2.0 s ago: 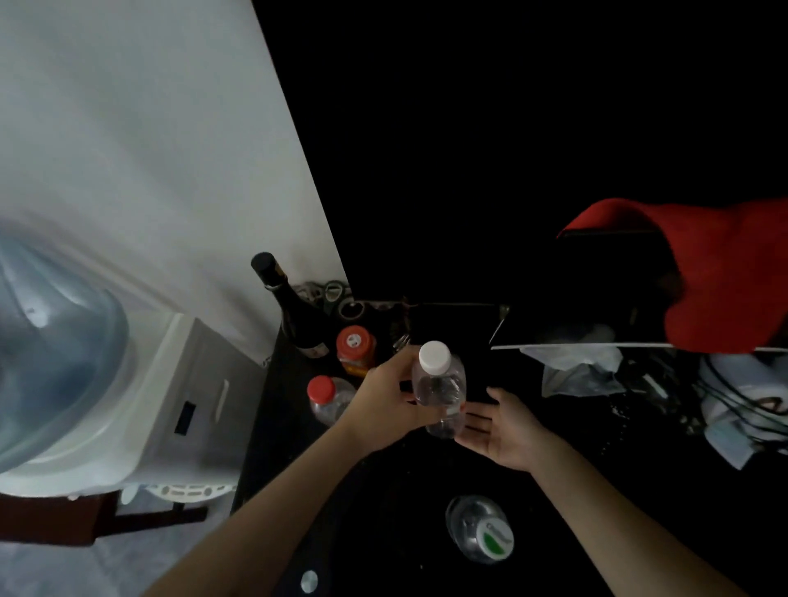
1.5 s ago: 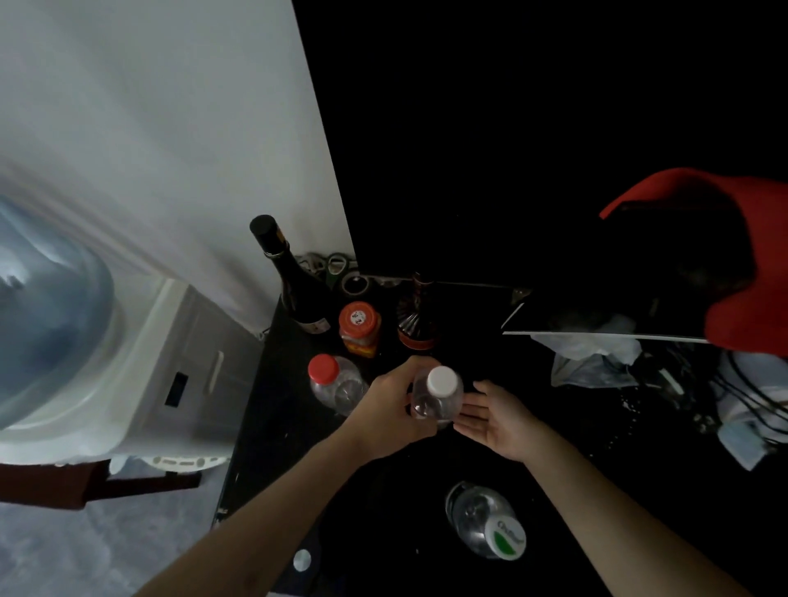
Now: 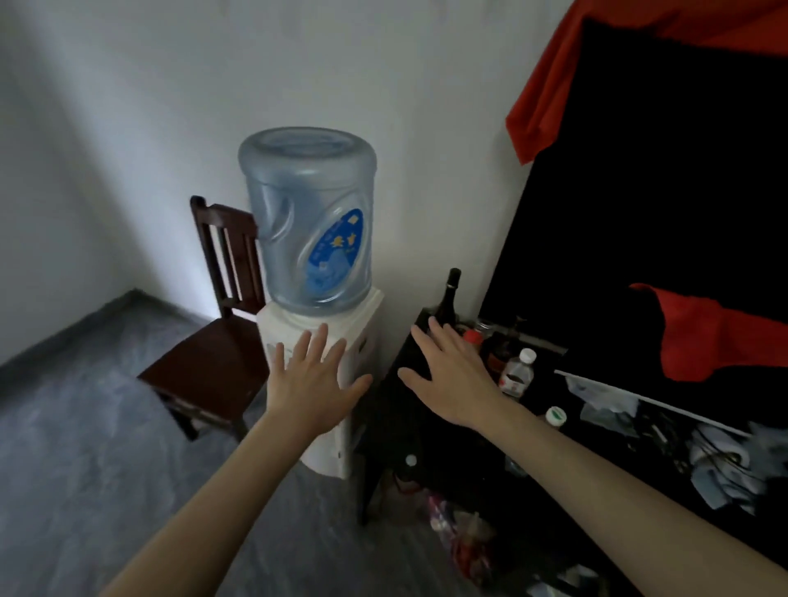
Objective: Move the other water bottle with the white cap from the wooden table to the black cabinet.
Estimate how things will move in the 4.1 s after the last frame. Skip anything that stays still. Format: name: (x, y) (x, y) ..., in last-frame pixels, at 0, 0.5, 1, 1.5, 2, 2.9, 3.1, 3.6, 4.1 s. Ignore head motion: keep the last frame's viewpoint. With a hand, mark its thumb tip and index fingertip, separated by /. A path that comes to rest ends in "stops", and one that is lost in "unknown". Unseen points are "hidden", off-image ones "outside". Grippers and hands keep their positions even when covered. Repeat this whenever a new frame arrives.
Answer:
left hand: (369, 371)/(343, 330) (208, 450)/(138, 417) unknown
right hand: (400, 366)/(416, 321) (243, 427)/(238, 369) outside unknown

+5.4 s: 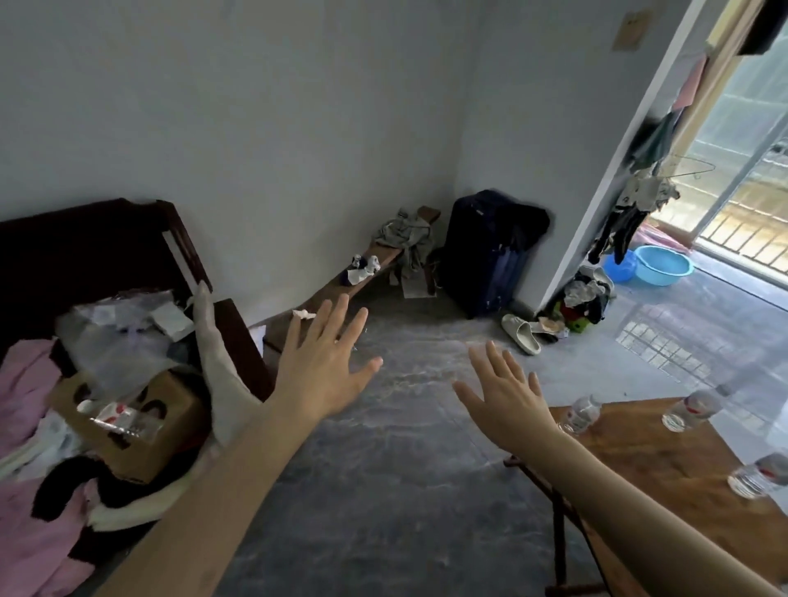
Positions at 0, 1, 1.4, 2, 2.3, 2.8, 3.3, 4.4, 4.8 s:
clear water bottle with white cap: (580, 416) (580, 416) (580, 416) (580, 416) (580, 416) (585, 417) (639, 385) outside outside
left hand: (380, 350)/(362, 301) (601, 311)/(610, 280) (626, 331)/(647, 311) (590, 377)/(617, 363) (583, 416)/(603, 389) (582, 424)/(593, 406) (634, 389)/(656, 372) outside outside
right hand: (457, 380)/(473, 342) (661, 342)/(689, 337) (665, 358)/(702, 365) (613, 405)/(644, 420) (590, 431)/(616, 444) (576, 437)/(599, 447) (609, 425)/(613, 430) outside outside

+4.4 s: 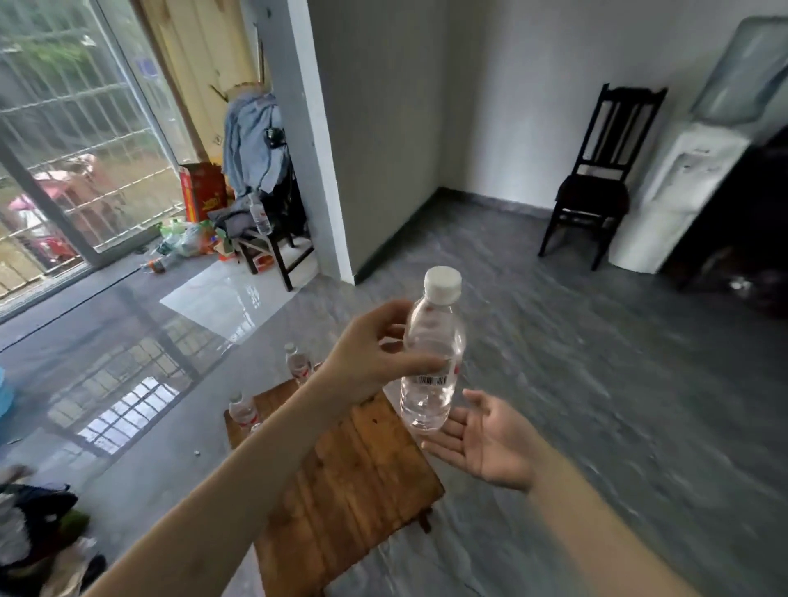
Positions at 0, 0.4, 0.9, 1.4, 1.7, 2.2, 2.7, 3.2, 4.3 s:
clear water bottle with white cap: (432, 352) (543, 361) outside outside outside outside outside outside outside
left hand: (441, 363)/(429, 318) (551, 380)/(555, 323) outside outside outside outside outside outside outside
right hand: (461, 396)/(421, 414) (558, 423)/(505, 426) outside/(711, 491) outside outside outside outside outside outside

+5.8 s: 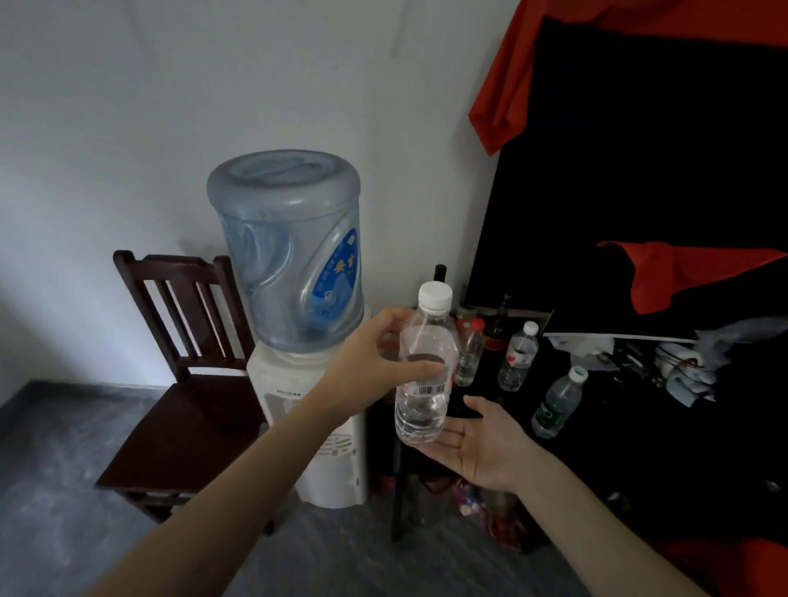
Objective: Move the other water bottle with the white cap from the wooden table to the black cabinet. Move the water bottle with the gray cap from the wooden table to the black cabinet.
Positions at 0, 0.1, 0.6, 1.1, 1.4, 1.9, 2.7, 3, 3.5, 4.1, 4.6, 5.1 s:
clear water bottle with white cap: (426, 366) (423, 340) (421, 325) (428, 312) (424, 326) (420, 338) (421, 344) (421, 344) (421, 344) hidden hidden hidden
left hand: (437, 370)/(426, 324) (431, 344)/(421, 304) (426, 326)/(422, 297) (437, 311)/(428, 291) (431, 327)/(424, 306) (426, 343)/(421, 325) (415, 353)/(402, 330) (412, 346)/(398, 324) (357, 411)/(314, 382) unknown
right hand: (457, 398)/(419, 433) (451, 375)/(415, 405) (446, 359)/(418, 379) (447, 343)/(426, 358) (439, 355)/(422, 370) (441, 359)/(428, 369) (439, 342)/(432, 354) (439, 334)/(436, 339) (370, 404)/(364, 372) outside unknown

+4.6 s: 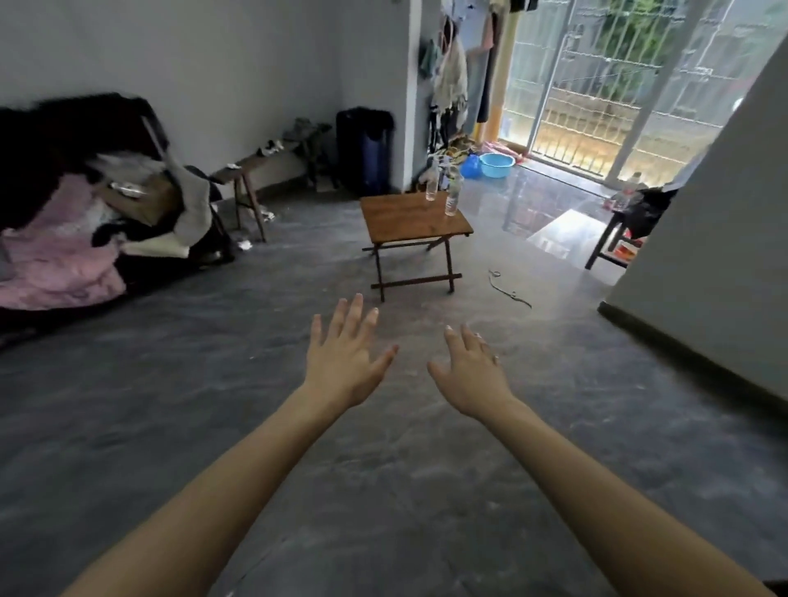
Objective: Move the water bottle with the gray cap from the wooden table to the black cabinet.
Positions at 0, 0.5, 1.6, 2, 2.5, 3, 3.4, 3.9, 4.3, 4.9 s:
left hand: (394, 339)/(373, 303) (403, 326)/(378, 297) (407, 202)/(396, 189) (449, 167)/(438, 158) (464, 147)/(454, 140) (451, 127)/(442, 122) (444, 122)/(436, 118) (450, 126)/(442, 122) (452, 135)/(443, 136) (450, 185)/(446, 175)
right hand: (432, 359)/(450, 324) (444, 338)/(457, 308) (444, 215)/(457, 200) (479, 179)/(490, 168) (491, 161)/(499, 153) (475, 139)/(482, 134) (469, 135)/(476, 130) (472, 132)/(476, 128) (471, 142)/(474, 139) (460, 187)/(462, 186)

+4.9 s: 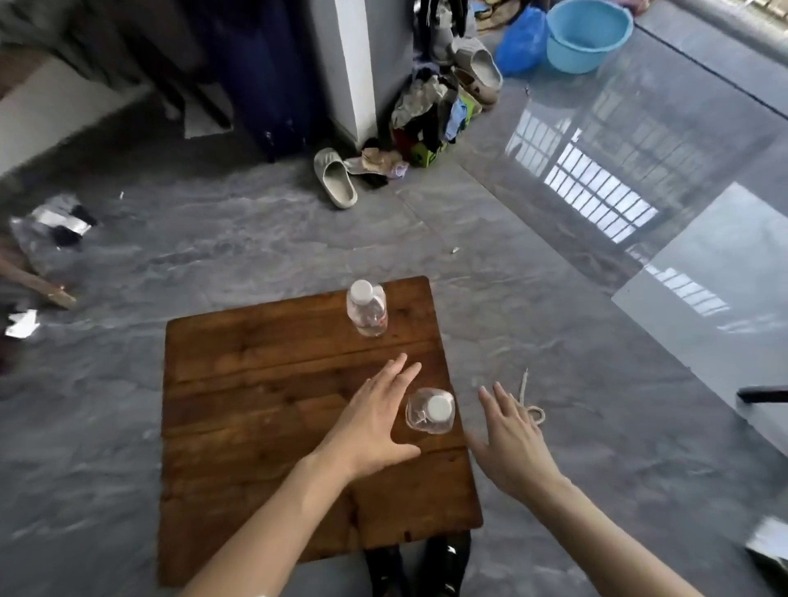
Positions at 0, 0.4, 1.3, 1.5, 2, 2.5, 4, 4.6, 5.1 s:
clear water bottle with pale cap: (431, 411) (433, 411) (552, 383) hidden hidden hidden hidden hidden hidden
left hand: (423, 448)/(420, 360) (440, 436)/(440, 385) (731, 593)/(621, 256) unknown
right hand: (467, 425)/(482, 382) (447, 422)/(455, 391) (515, 404)/(460, 420) (679, 377)/(528, 384) unknown

